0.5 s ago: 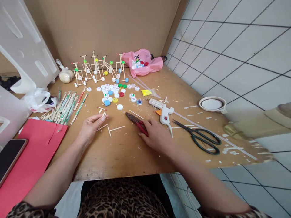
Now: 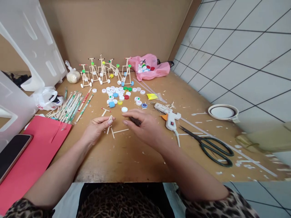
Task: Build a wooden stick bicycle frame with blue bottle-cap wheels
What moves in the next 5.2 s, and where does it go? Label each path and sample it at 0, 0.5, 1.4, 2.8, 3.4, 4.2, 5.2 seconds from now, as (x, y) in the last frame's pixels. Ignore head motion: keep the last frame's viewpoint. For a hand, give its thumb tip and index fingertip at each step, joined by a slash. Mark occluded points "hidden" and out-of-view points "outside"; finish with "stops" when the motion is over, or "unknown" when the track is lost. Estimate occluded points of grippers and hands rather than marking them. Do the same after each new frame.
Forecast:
short wooden stick: (109, 123) (112, 123) (118, 116) stops
short wooden stick: (110, 124) (113, 124) (119, 117) stops
left hand: (115, 120)/(114, 118) (119, 121)/(119, 124) (129, 115)/(123, 115) (122, 120)/(123, 119) (123, 117)/(123, 117) (121, 116)/(123, 118) (125, 115)/(122, 116)
right hand: (124, 120)/(119, 116) (114, 122)/(109, 119) (116, 122)/(115, 123) (118, 122)/(116, 125) (117, 122)/(117, 126) (117, 122)/(115, 123) (117, 126)/(120, 132)

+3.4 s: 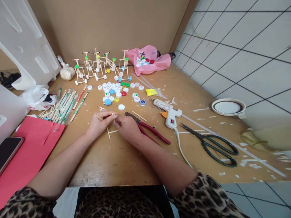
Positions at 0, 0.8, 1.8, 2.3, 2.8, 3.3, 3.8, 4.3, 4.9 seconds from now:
large black scissors: (211, 144) (211, 144) (211, 144) (211, 144) (211, 144) (212, 144) (160, 143) (144, 139) (144, 137)
short wooden stick: (113, 118) (113, 117) (112, 117) (112, 119) (111, 122) (116, 126) (117, 127) (115, 128) (115, 123)
short wooden stick: (114, 119) (114, 118) (114, 118) (113, 119) (112, 123) (117, 126) (119, 127) (117, 129) (117, 124)
left hand: (118, 116)/(118, 116) (116, 115)/(119, 117) (119, 115)/(117, 115) (120, 119)/(116, 118) (115, 123)/(112, 120) (120, 126)/(122, 127) (122, 129)/(123, 129) (121, 129)/(125, 130) (120, 127)/(122, 128)
right hand: (114, 120)/(113, 125) (113, 121)/(112, 122) (112, 126)/(116, 132) (111, 125)/(111, 132) (182, 131)/(171, 127) (216, 150)/(208, 137) (166, 143)/(146, 127) (146, 138)/(136, 127) (143, 137)/(134, 125)

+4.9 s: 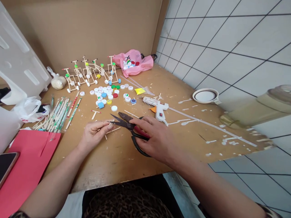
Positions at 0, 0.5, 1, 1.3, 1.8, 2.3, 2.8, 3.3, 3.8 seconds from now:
large black scissors: (135, 131) (132, 134) (130, 134) (130, 134) (129, 133) (126, 131) (124, 130) (123, 128) (124, 131)
left hand: (114, 125)/(116, 126) (113, 125)/(114, 128) (112, 125)/(109, 123) (113, 126)/(112, 124) (113, 125)/(113, 124) (111, 123)/(111, 123) (111, 122)/(110, 121) (112, 121)/(111, 120) (111, 121)/(112, 124)
right hand: (136, 132)/(127, 122) (132, 135)/(124, 123) (131, 134)/(122, 123) (130, 134)/(120, 125) (129, 134)/(119, 124) (126, 132)/(117, 122) (125, 131)/(117, 126) (125, 129)/(116, 120) (127, 132)/(117, 122)

